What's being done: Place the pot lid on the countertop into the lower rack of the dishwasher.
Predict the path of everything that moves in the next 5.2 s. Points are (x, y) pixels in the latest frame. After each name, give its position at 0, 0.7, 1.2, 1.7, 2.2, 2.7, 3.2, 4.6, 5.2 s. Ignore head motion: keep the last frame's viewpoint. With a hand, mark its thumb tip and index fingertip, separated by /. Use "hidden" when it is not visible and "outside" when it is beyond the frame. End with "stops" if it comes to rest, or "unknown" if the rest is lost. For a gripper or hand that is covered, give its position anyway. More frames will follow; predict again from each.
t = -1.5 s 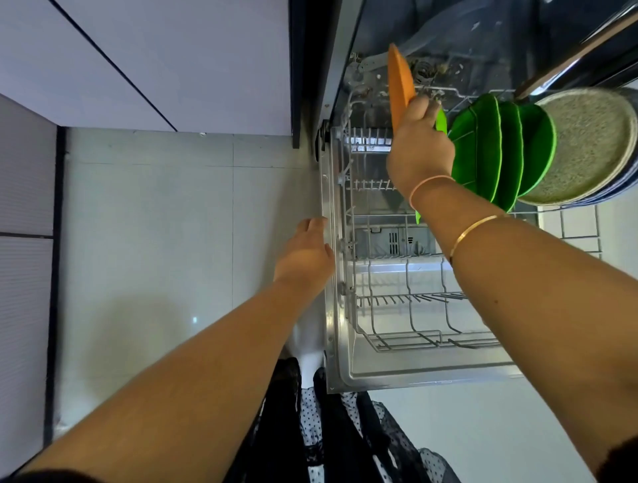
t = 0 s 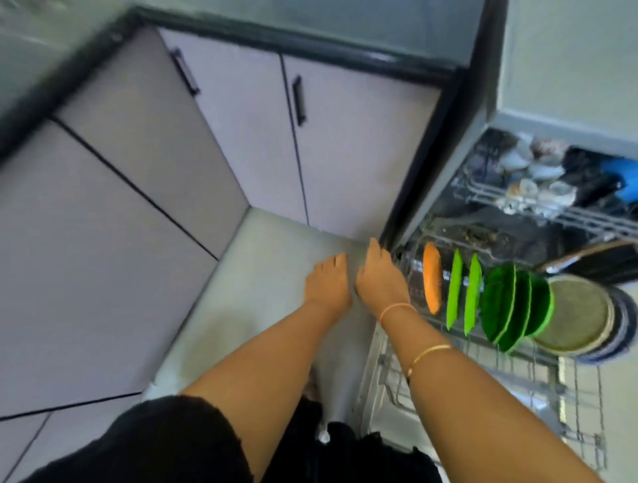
steel pot lid: hidden outside outside outside outside outside outside (337, 47) outside
medium-large glass pot lid: hidden outside outside outside outside outside outside (159, 18) (542, 414)
left hand: (343, 284)/(340, 253) outside outside outside outside outside outside (207, 19)/outside (546, 352)/(571, 344)
right hand: (369, 268)/(376, 236) (18, 26)/(16, 14) outside outside outside outside outside (405, 61)/(386, 114) outside

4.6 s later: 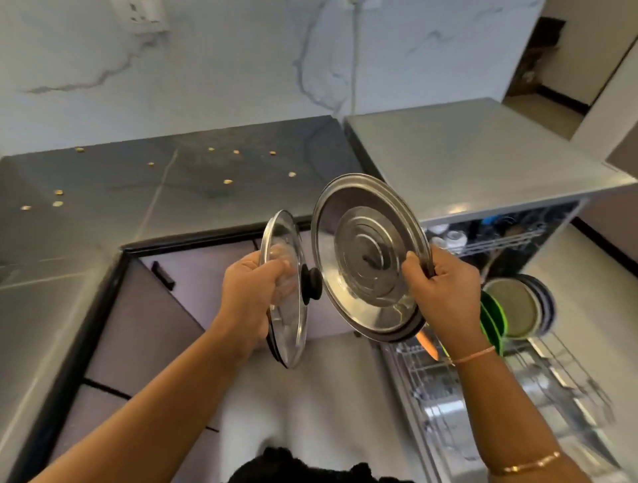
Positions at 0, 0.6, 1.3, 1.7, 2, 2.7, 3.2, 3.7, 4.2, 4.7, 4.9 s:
steel pot lid: (371, 258) outside outside outside (633, 368) (599, 366) (602, 364) stops
medium-large glass pot lid: (285, 288) (583, 385) outside outside (618, 370) (613, 374) (609, 371) (620, 363) (603, 367) (605, 370) (610, 370)
left hand: (288, 269)/(293, 261) (546, 351)/(552, 341) (634, 351)/(625, 341) (628, 356)/outside (594, 364)/(591, 357) (593, 370)/(588, 361) (585, 370)/(573, 360) (599, 360)/(589, 352) (596, 363)/(570, 356) (613, 366)/(574, 363) (603, 373)/(569, 369)
right hand: (407, 253)/(425, 285) outside outside outside outside (613, 369)/(602, 364) (608, 371)/(610, 361) outside/(632, 388) outside/(622, 404) (634, 409)/(621, 387) (634, 405)/(618, 380)

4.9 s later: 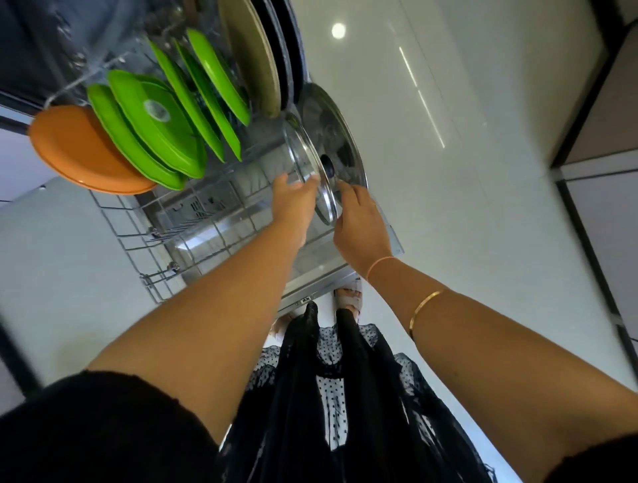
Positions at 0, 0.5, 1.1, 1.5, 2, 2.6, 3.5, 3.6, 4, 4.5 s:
left hand: (316, 171)/(286, 171) (120, 250)/(129, 233) outside unknown
right hand: (347, 212)/(341, 176) (245, 240)/(207, 187) outside unknown

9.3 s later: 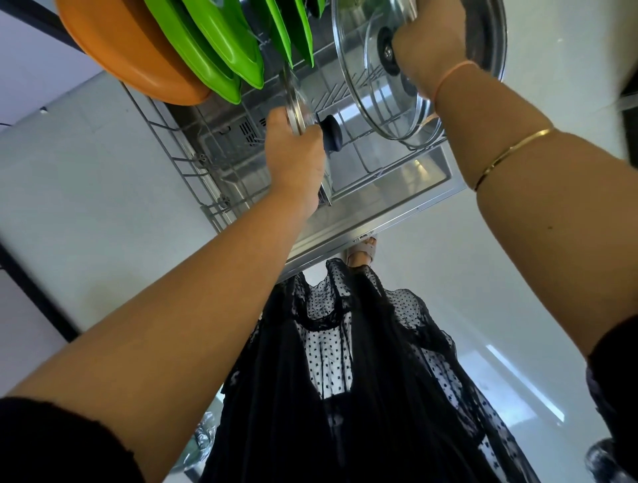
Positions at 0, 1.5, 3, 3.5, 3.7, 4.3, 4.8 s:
medium glass pot lid: hidden (317, 112) (344, 124) (344, 123) (343, 128) hidden hidden

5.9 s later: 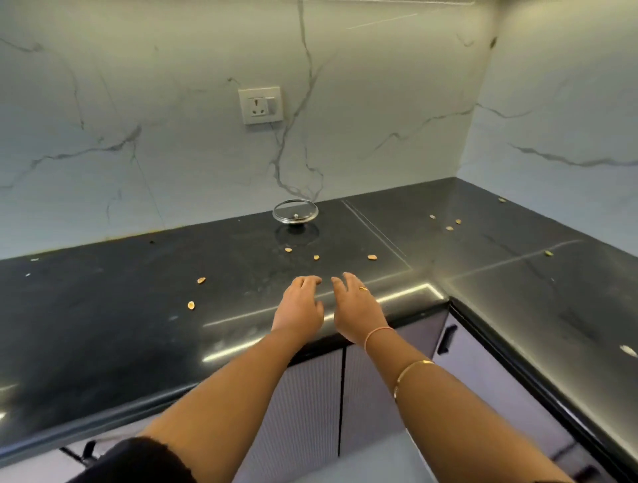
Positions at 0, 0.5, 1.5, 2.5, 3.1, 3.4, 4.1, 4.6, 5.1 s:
small glass pot lid: (295, 212) (295, 212) (312, 212) (422, 326) outside outside hidden hidden hidden
left hand: (318, 298)/(317, 275) (307, 240)/(303, 230) (315, 221)/(312, 217) (437, 360)/(438, 342) outside outside unknown
right hand: (343, 303)/(337, 273) (335, 245)/(333, 235) (346, 221)/(345, 214) (433, 324)/(429, 323) outside outside unknown

